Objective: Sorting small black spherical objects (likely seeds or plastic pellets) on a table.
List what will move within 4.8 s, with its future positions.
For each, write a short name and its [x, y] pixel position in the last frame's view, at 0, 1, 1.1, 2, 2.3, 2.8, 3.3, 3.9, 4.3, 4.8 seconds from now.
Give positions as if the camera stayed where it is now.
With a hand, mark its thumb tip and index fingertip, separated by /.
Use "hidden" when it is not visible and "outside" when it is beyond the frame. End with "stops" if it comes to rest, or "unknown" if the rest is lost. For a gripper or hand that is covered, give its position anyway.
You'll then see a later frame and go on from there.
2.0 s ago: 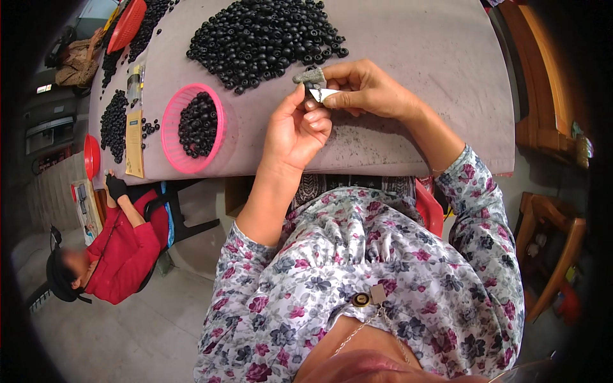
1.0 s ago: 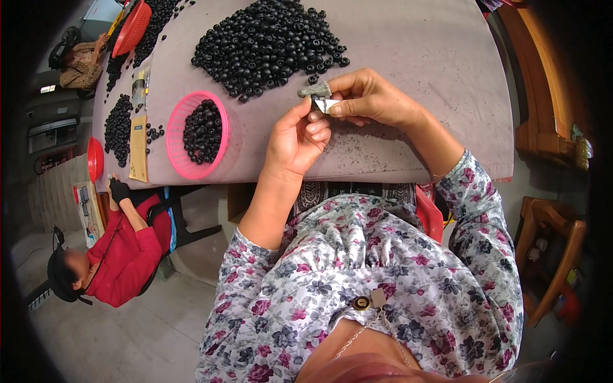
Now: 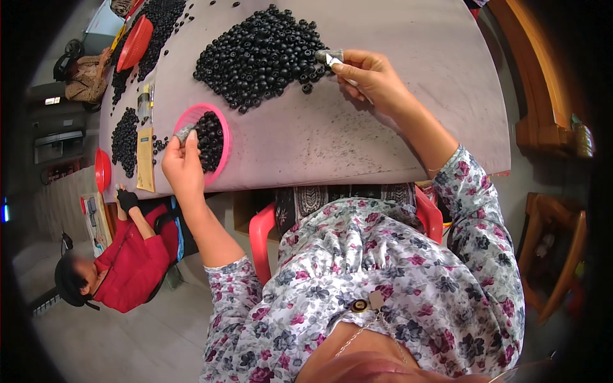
small metal knife: [333, 61] [323, 93] [320, 105] [318, 109] [318, 109] [320, 112] [321, 98] [317, 108] [318, 111] [329, 71]
black bead: [307, 88] [303, 98] [301, 100] [306, 105] [306, 106] [310, 109] [311, 109] [305, 109] [306, 110] hidden
left hand: [193, 131]/[193, 133] [298, 99]/[303, 104] [290, 98]/[299, 102] [294, 102]/[308, 102] [294, 103]/[311, 103] [298, 107]/[312, 109] [298, 107]/[310, 109] [291, 107]/[300, 112] [294, 106]/[308, 108] [193, 135]/[184, 129]
right hand: [335, 63]/[335, 73] [324, 98]/[309, 76] [323, 111]/[307, 89] [319, 115]/[304, 104] [321, 115]/[305, 102] [323, 117]/[315, 116] [323, 102]/[317, 105] [320, 112]/[310, 107] [320, 118]/[307, 111] [328, 77]/[324, 78]

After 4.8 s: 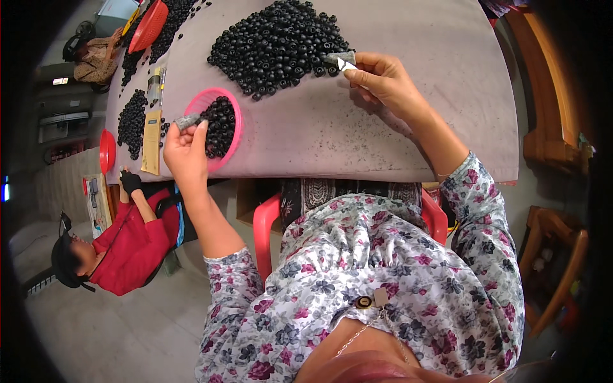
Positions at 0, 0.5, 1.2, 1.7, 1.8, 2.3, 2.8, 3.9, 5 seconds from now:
small metal knife: [346, 66] [355, 54] [352, 57] [334, 96] [333, 97] [331, 101] [331, 102] [333, 103] [333, 95]
black bead: [332, 72] [334, 72] [327, 86] [321, 87] [321, 87] [320, 92] stops
left hand: [204, 120]/[195, 114] [331, 71]/[320, 72] [325, 90]/[317, 90] [307, 84]/[313, 92] [307, 84]/[315, 93] [308, 88]/[319, 94] [307, 91]/[319, 97] [307, 95]/[320, 101] [307, 92]/[317, 96]
right hand: [345, 72]/[340, 73] [356, 59]/[353, 64] [351, 63]/[345, 60] [332, 104]/[318, 80] [333, 106]/[317, 82] [333, 108]/[318, 92] [335, 108]/[319, 96] [335, 110]/[321, 102] [335, 103]/[323, 97]

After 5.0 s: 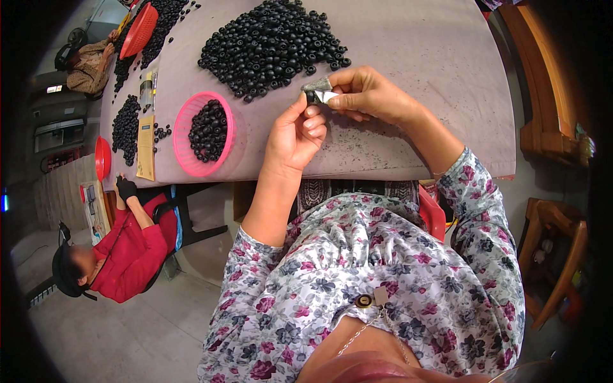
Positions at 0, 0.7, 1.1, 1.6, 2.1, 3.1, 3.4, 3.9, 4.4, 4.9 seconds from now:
small metal knife: [326, 96] [326, 91] [334, 70] [339, 61] [335, 67] [326, 101] stops
black bead: [310, 97] [298, 104] [215, 106] hidden hidden hidden hidden hidden hidden hidden
black bead: [310, 70] [310, 70] [310, 70] [309, 74] [308, 78] [311, 95] stops
left hand: [299, 93]/[309, 96] [283, 101]/[293, 104] [221, 115]/[215, 115] [316, 68]/[304, 69] [315, 83]/[310, 82] [298, 92]/[308, 99] [301, 94]/[310, 101] [301, 94]/[310, 99] [301, 96]/[314, 100] [301, 97]/[312, 104]
right hand: [328, 103]/[316, 98] [330, 97]/[313, 88] [334, 78]/[327, 78] [340, 65]/[336, 71] [337, 74]/[330, 74] [328, 107]/[315, 98] [327, 109]/[312, 96] [327, 112]/[311, 98] [327, 112]/[313, 100] [327, 113]/[317, 104]

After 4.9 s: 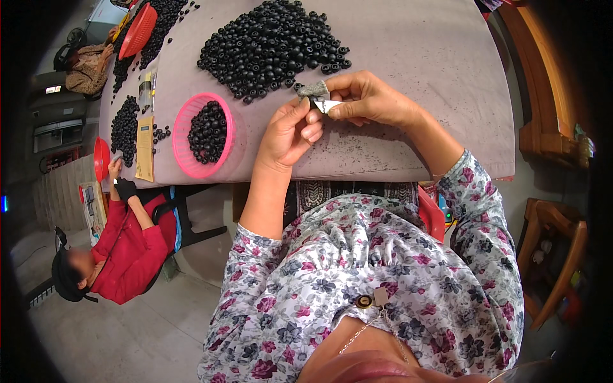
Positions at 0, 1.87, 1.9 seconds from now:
small metal knife: [327, 105] [454, 112] [450, 112]
black bead: [313, 101] [456, 109] [451, 108]
left hand: [301, 98]/[312, 106] [436, 87]/[445, 104] [431, 88]/[439, 103]
right hand: [328, 114]/[317, 105] [461, 123]/[452, 121] [456, 122]/[447, 119]

